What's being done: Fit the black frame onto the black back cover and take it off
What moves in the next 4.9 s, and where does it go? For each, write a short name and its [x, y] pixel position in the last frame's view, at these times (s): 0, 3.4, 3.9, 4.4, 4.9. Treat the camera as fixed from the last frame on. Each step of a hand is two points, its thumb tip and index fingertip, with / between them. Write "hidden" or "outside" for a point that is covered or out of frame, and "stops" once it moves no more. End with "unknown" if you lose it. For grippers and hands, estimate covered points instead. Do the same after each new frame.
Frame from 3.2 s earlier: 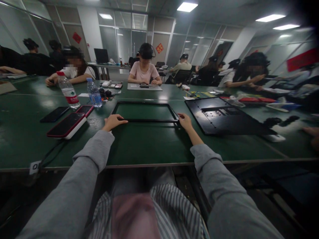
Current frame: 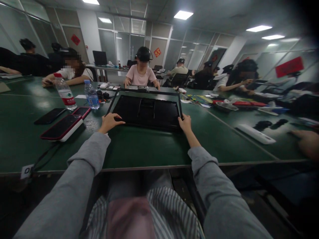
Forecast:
black rectangular bezel frame: [145, 107] [187, 110] [195, 104] [207, 97] [161, 98]
black plastic back cover: [147, 112] [187, 111] [199, 114] [215, 119] [215, 119]
left hand: [124, 122]/[121, 119] [103, 113]/[99, 109] [103, 114]/[100, 110] [103, 114]/[101, 110] [108, 110]/[103, 107]
right hand: [178, 116]/[178, 114] [202, 119]/[212, 116] unknown

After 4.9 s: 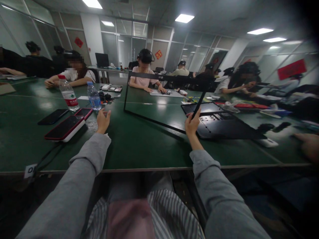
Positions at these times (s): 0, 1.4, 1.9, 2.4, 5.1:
black rectangular bezel frame: [162, 100] [144, 118] [146, 117] [148, 116] hidden
left hand: [110, 111]/[105, 108] [112, 120]/[112, 120] unknown
right hand: [191, 114]/[199, 104] [175, 123]/[177, 118] [179, 122]/[180, 118] [181, 123]/[182, 119] unknown

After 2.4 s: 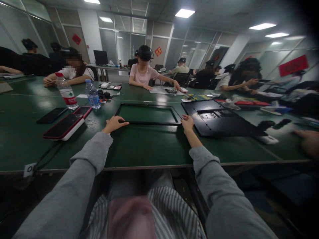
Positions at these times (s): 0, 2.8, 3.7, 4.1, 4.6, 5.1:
black rectangular bezel frame: [148, 114] hidden [149, 105] [149, 111] [148, 113] [149, 114]
black plastic back cover: [216, 118] hidden [149, 112] [149, 112] [148, 113] [149, 115]

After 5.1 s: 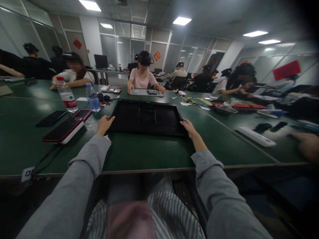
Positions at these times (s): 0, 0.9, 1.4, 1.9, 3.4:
black rectangular bezel frame: [148, 117] [181, 114] [209, 118] hidden [142, 121]
black plastic back cover: [148, 118] [181, 115] [209, 119] [212, 120] [212, 120]
left hand: [114, 117]/[111, 119] [107, 115]/[107, 115] [107, 116]/[106, 116] [108, 117]/[107, 115] [113, 122]/[110, 119]
right hand: [179, 121]/[179, 118] [193, 121]/[196, 114] [210, 123]/[213, 116] unknown

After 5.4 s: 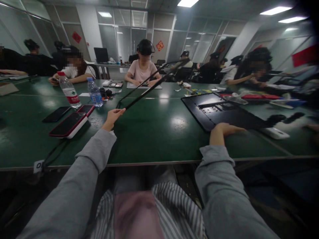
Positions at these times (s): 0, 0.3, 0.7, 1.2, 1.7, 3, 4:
black rectangular bezel frame: [150, 84] [144, 67] [149, 73] [155, 100] [152, 105] [151, 108] [150, 112]
black plastic back cover: [219, 112] [202, 109] [180, 105] [151, 108] [151, 108] [151, 109] [150, 112]
left hand: [128, 107]/[123, 112] [122, 103]/[118, 111] [124, 104]/[120, 108] [129, 115]/[124, 113] [130, 120]/[127, 118] [119, 114]/[119, 111] [117, 113]/[116, 115]

